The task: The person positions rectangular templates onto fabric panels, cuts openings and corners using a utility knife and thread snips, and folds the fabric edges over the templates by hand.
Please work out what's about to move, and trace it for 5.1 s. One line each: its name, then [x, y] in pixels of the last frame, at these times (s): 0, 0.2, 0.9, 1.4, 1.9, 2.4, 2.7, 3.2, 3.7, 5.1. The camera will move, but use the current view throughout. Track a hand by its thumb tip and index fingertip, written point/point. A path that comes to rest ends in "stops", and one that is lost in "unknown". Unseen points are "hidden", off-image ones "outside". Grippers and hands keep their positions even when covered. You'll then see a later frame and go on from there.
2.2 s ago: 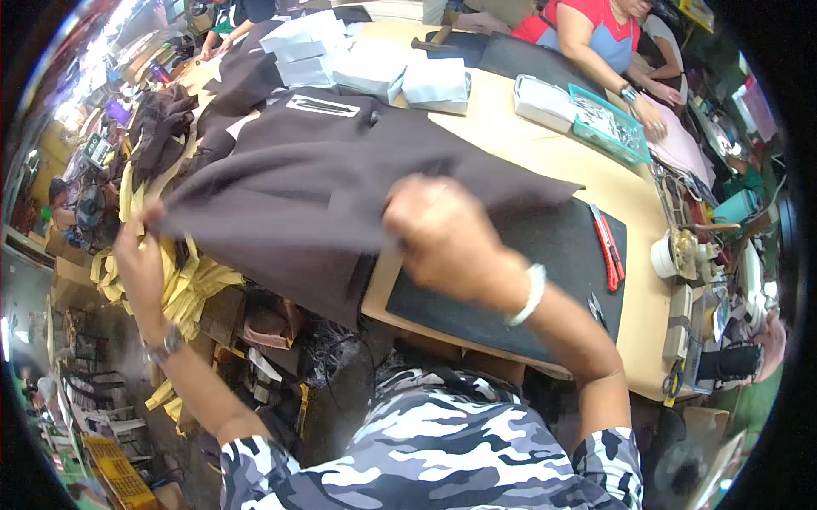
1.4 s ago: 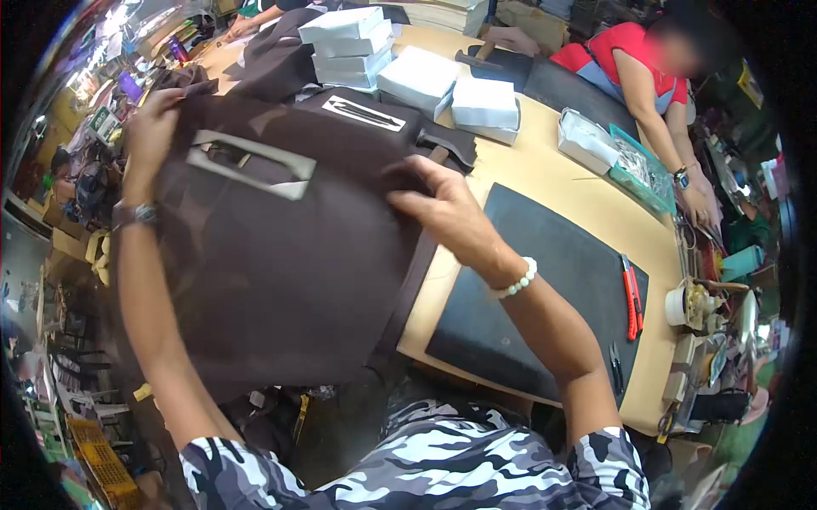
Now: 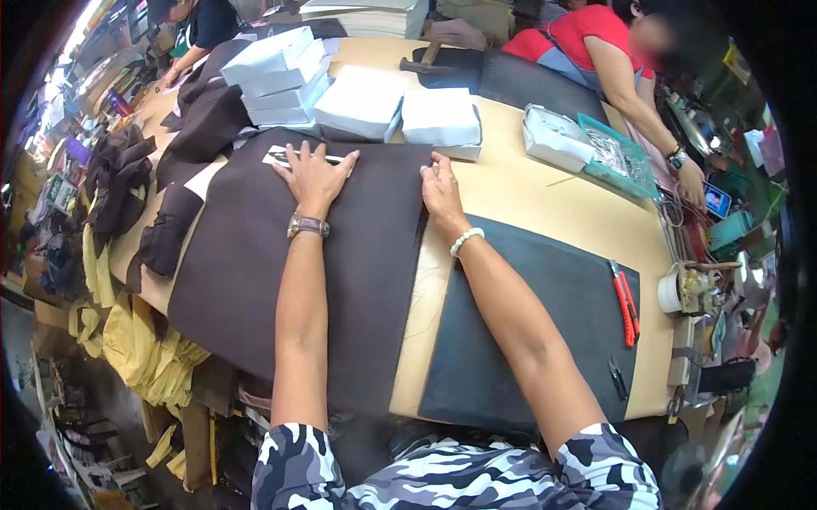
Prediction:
dark brown fabric panel with rectangular template: [300, 274] [321, 273] stops
dark brown fabric panel with rectangular template: hidden hidden hidden hidden [617, 476] [617, 476] [617, 476] [625, 472] [649, 468] [479, 329]
hammer: hidden hidden [414, 207] [441, 197] stops
left hand: [354, 155]/[319, 144] [359, 160]/[319, 147] [363, 166]/[319, 146] [359, 164]/[318, 141] [320, 155]/[334, 137] [470, 220]/[463, 171] [575, 340]/[599, 301] [613, 426]/[640, 399] [623, 451]/[654, 429] [556, 400]/[572, 356]
right hand: [418, 168]/[432, 152] [426, 188]/[431, 152] [464, 161]/[463, 110] [439, 248]/[441, 204] [627, 447]/[649, 423] [603, 494]/outside [580, 470]/[599, 464] [612, 467]/[613, 467] [640, 456]/[647, 455] [589, 262]/[601, 239]

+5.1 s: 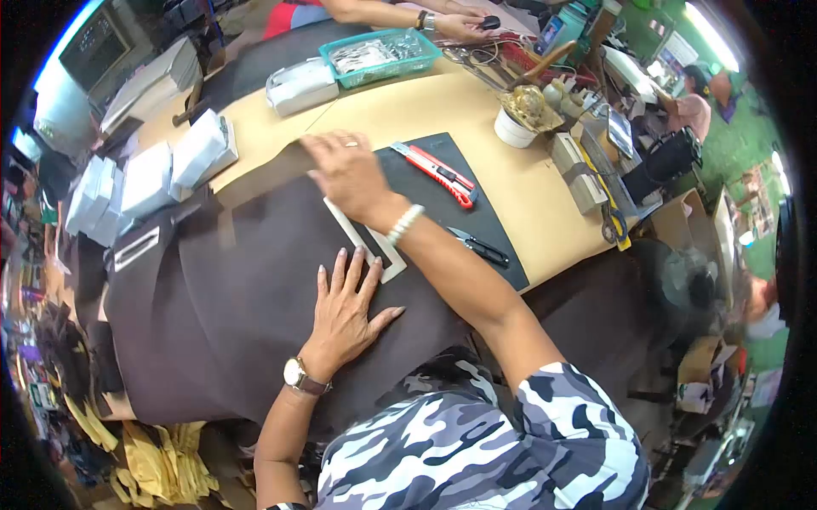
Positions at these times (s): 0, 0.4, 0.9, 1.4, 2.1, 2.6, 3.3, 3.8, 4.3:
dark brown fabric panel with rectangular template: [300, 287] [310, 284] [327, 285] stops
red utility knife: [437, 173] [437, 173] [437, 173] [437, 173] [403, 218] [396, 220] [376, 195] [381, 203] [423, 247]
black thread snips: [480, 247] [486, 249] [433, 268] [450, 255] [450, 255] [450, 255] [450, 255] [450, 255] hidden
left hand: [394, 311]/[376, 260] [440, 342]/[438, 295] [472, 322]/[469, 286] [399, 248]/[384, 212] [384, 236]/[344, 183] unknown
right hand: [319, 171]/[312, 144] [494, 258]/[503, 246] [457, 284]/[466, 266] [472, 216]/[489, 196] [412, 233]/[402, 197] [412, 237]/[394, 203] [388, 197]/[381, 189] [390, 202]/[387, 200] [442, 252]/[429, 242]

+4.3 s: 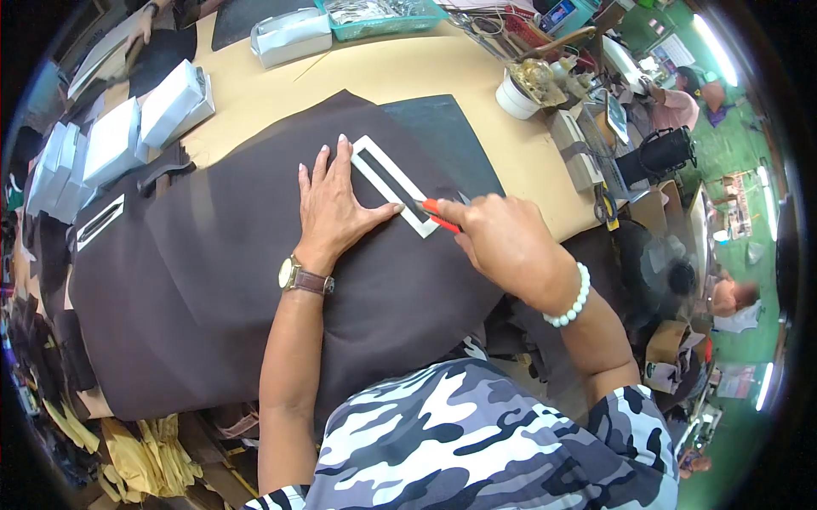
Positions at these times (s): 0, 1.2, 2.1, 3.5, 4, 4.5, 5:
dark brown fabric panel with rectangular template: [313, 255] [324, 267] [339, 269] [343, 274] [320, 270] stops
red utility knife: [439, 214] [452, 137] stops
black thread snips: hidden [492, 206] [414, 179] [400, 184] [411, 200] [424, 195] [431, 197]
left hand: [396, 208]/[342, 140] [309, 163]/[311, 160] [360, 162]/[363, 154] [371, 168]/[372, 162] [378, 176]/[379, 171] [394, 184]/[395, 180] [396, 187]/[397, 183]
right hand: [463, 221]/[446, 209] [491, 208]/[491, 205] [417, 178]/[404, 172] [403, 176]/[409, 175] [421, 208]/[422, 214] [430, 195]/[432, 200] [438, 201]/[436, 205]

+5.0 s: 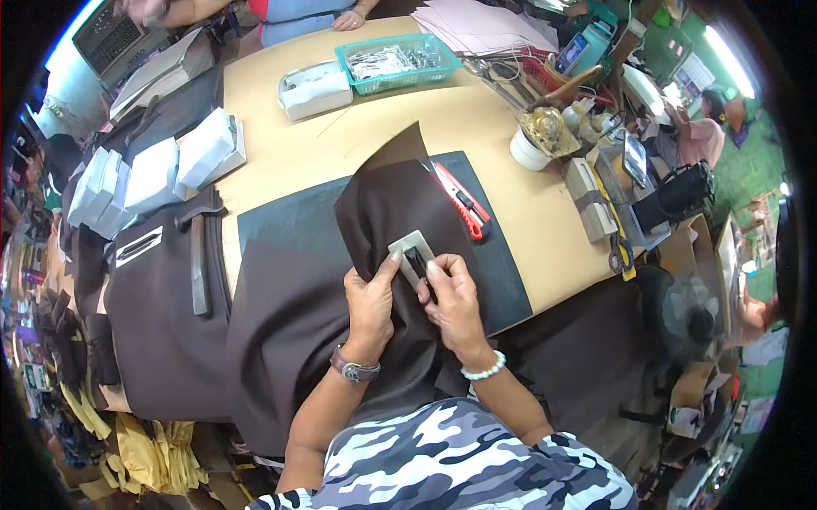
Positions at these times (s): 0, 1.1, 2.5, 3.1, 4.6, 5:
dark brown fabric panel with rectangular template: [334, 312] [334, 327] [139, 304] [337, 285] [329, 300] [326, 299]
black thread snips: [419, 265] [414, 244] [498, 267] [445, 293] [443, 286] [436, 281]
left hand: [394, 251]/[396, 246] [397, 254]/[403, 247] [85, 224]/[78, 218] [400, 206]/[408, 211] [403, 254]/[411, 255] [405, 254]/[411, 258]
right hand: [431, 265]/[431, 268] [410, 242]/[413, 236] [502, 276]/[512, 263] [454, 289]/[442, 277] [449, 273]/[449, 271] [440, 273]/[445, 274]

